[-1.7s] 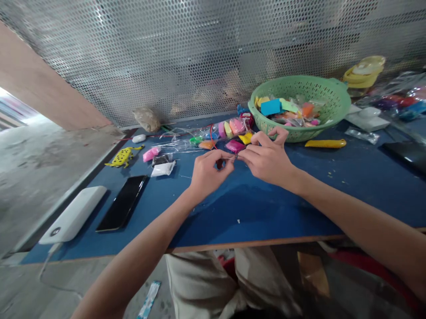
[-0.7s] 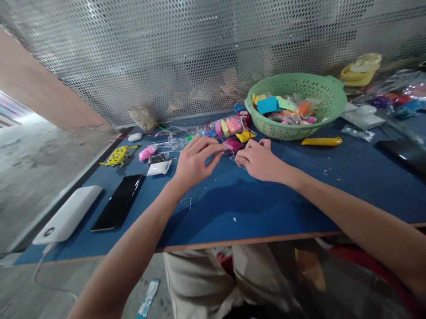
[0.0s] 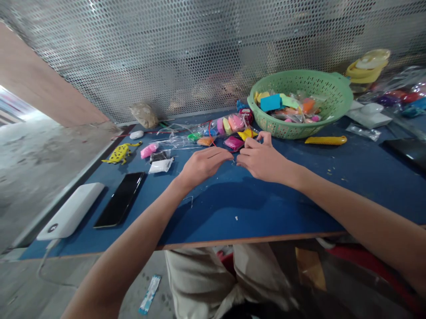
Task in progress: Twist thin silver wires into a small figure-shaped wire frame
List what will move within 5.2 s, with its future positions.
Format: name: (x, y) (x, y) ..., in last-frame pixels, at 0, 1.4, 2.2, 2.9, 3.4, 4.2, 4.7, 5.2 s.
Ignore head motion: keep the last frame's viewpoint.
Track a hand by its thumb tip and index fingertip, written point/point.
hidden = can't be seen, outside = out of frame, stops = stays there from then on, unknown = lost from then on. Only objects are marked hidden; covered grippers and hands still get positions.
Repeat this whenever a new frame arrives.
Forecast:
thin silver wire figure: (235, 160) (255, 186) (247, 186) (239, 163) (238, 174) (245, 173) (241, 168) (230, 157)
left hand: (224, 160)/(234, 159) (249, 192)/(256, 191) (241, 189)/(242, 188) (229, 160)/(226, 160) (222, 159)/(230, 157) (226, 153)/(230, 153) (241, 157)/(242, 159) (228, 153)/(232, 157)
right hand: (240, 162)/(242, 164) (262, 195)/(268, 194) (251, 190)/(266, 195) (235, 164)/(244, 174) (231, 170)/(231, 168) (233, 165)/(237, 169) (234, 148)/(239, 152) (241, 147)/(234, 146)

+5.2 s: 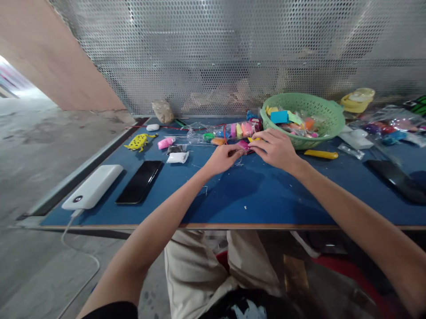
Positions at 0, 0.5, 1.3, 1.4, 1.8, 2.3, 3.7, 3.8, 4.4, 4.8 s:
thin silver wire figure: (244, 155) (248, 151) (246, 152) (246, 153) (247, 152) (248, 151) (251, 148) stops
left hand: (244, 151)/(245, 156) (245, 150)/(243, 151) (246, 153)/(248, 156) (246, 153)/(248, 158) (246, 152)/(246, 155) (247, 150)/(249, 152) (249, 149)/(249, 149) (249, 150)/(248, 147) (250, 156)/(247, 155) (247, 151)/(247, 150)
right hand: (254, 148)/(248, 146) (252, 150)/(250, 149) (251, 152)/(249, 150) (251, 152)/(248, 151) (252, 149)/(247, 150) (254, 148)/(251, 149) (256, 146)/(254, 133) (254, 148)/(252, 135) (255, 144)/(251, 141) (258, 144)/(254, 142)

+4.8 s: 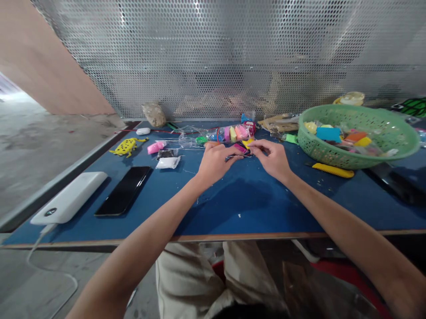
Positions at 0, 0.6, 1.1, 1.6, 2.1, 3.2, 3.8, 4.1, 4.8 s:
right hand: (252, 148)/(248, 146) (252, 153)/(246, 154) (255, 155)/(248, 157) (254, 156)/(248, 158) (253, 156)/(247, 160) (247, 152)/(248, 142) (246, 153)/(242, 149) (247, 150)/(245, 146) (250, 149)/(245, 148)

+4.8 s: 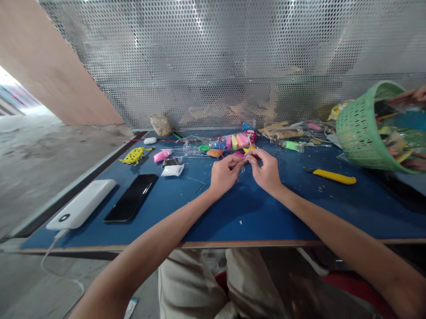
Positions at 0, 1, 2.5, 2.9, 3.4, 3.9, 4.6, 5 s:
thin silver wire figure: (243, 164) (242, 170) (241, 178) (241, 180) (243, 172) stops
left hand: (245, 162)/(243, 164) (243, 164)/(246, 164) (249, 171)/(248, 174) (249, 173)/(249, 175) (247, 167)/(247, 170) (249, 169)/(247, 169) (247, 167)/(244, 167) (246, 167)/(242, 168)
right hand: (250, 157)/(246, 156) (252, 162)/(248, 161) (258, 163)/(258, 163) (252, 163)/(252, 163) (256, 157)/(250, 156) (256, 156)/(251, 156) (251, 157)/(252, 155) (250, 159)/(251, 158)

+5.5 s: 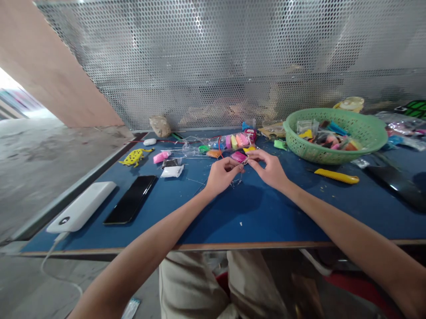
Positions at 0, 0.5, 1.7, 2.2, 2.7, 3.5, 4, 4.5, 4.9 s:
thin silver wire figure: (240, 174) (240, 175) (239, 175) (240, 171) (242, 174) (242, 167) (244, 166) (239, 173) (243, 174)
right hand: (250, 162)/(246, 154) (248, 170)/(243, 159) (250, 166)/(249, 170) (249, 166)/(247, 166) (245, 165)/(246, 161) (246, 160)/(247, 163) (249, 161)/(250, 165) (245, 165)/(245, 159) (248, 165)/(245, 162)

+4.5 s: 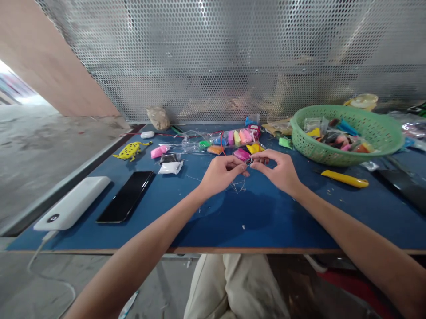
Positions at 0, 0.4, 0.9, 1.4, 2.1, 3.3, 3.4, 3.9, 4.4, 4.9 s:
thin silver wire figure: (243, 173) (248, 174) (249, 173) (241, 179) (246, 187) (237, 184) (236, 183) (237, 184) (238, 183) (248, 173)
left hand: (247, 165)/(247, 171) (251, 169)/(249, 172) (249, 171)/(248, 171) (250, 171)/(249, 174) (257, 178)/(255, 182) (248, 176)/(246, 181) (248, 176)/(246, 181) (248, 176)/(246, 182) (248, 178)/(247, 183) (245, 175)/(245, 176)
right hand: (251, 165)/(251, 158) (253, 165)/(251, 161) (252, 160)/(252, 166) (257, 165)/(252, 164) (254, 166)/(253, 167) (253, 167)/(249, 169) stops

